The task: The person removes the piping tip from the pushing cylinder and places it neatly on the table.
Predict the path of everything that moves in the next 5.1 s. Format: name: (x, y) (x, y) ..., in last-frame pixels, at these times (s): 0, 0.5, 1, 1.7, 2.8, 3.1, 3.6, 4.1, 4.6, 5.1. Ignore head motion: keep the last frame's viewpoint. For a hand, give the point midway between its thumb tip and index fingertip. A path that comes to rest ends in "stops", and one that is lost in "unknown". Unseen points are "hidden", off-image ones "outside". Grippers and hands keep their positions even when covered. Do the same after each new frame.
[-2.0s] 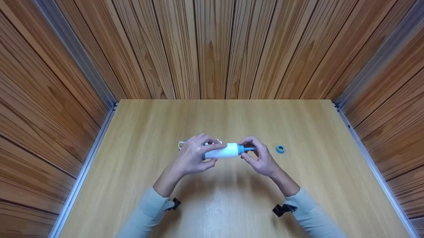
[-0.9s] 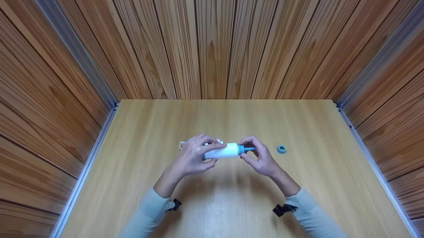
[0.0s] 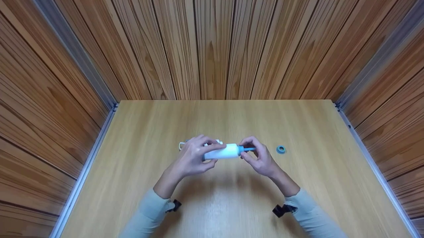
left hand: (224, 154) (224, 154) (225, 154) (225, 155) (226, 155) (226, 155) (225, 155) (219, 152) (218, 154) (216, 157)

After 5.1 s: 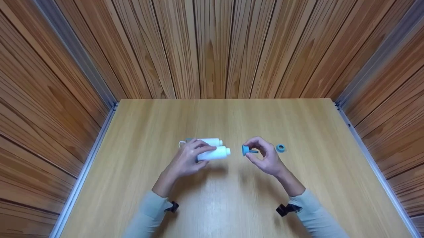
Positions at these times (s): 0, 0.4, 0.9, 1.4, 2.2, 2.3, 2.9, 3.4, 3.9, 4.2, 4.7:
left hand: (216, 155) (214, 159) (213, 162) (212, 162) (210, 162) (210, 162) (211, 161) (213, 160) (218, 154) (221, 150) (227, 148)

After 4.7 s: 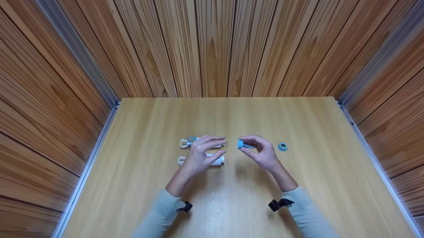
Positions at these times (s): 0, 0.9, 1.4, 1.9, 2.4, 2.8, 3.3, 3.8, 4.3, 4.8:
long blue piping tip: (247, 146) (242, 148) (241, 148) (239, 147) (237, 145) (237, 146) (236, 145) (235, 146) (234, 146) (232, 144)
blue screw ring: (240, 144) (236, 146) (236, 146) (234, 144) (231, 143) stops
left hand: (229, 147) (237, 147) (237, 147) (235, 146) (231, 144) stops

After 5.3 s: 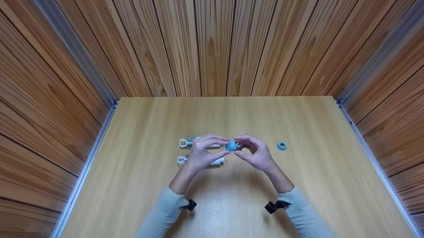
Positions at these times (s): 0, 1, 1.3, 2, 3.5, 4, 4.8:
long blue piping tip: (233, 146) (233, 147) (233, 147) (231, 146) (244, 142) (248, 144) (257, 153)
blue screw ring: (232, 145) (235, 145) (234, 145) (240, 144) (261, 144) (269, 146) (278, 152)
left hand: (232, 147) (230, 147) (230, 147) (228, 147) (241, 143) (246, 145) (255, 153)
right hand: (238, 146) (238, 146) (238, 146) (245, 146) (265, 146) (274, 148) (283, 153)

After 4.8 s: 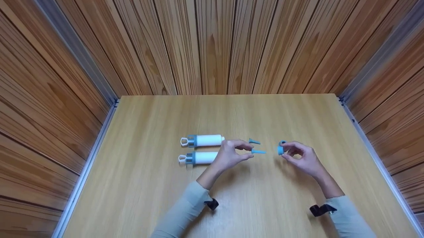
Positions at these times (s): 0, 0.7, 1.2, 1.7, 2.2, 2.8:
long blue piping tip: (258, 152) (259, 156) (258, 157) (257, 161) stops
blue screw ring: (280, 150) (285, 156) (285, 159) stops
left hand: (257, 152) (257, 156) (257, 157) (256, 160) stops
right hand: (285, 152) (290, 158) (289, 161) stops

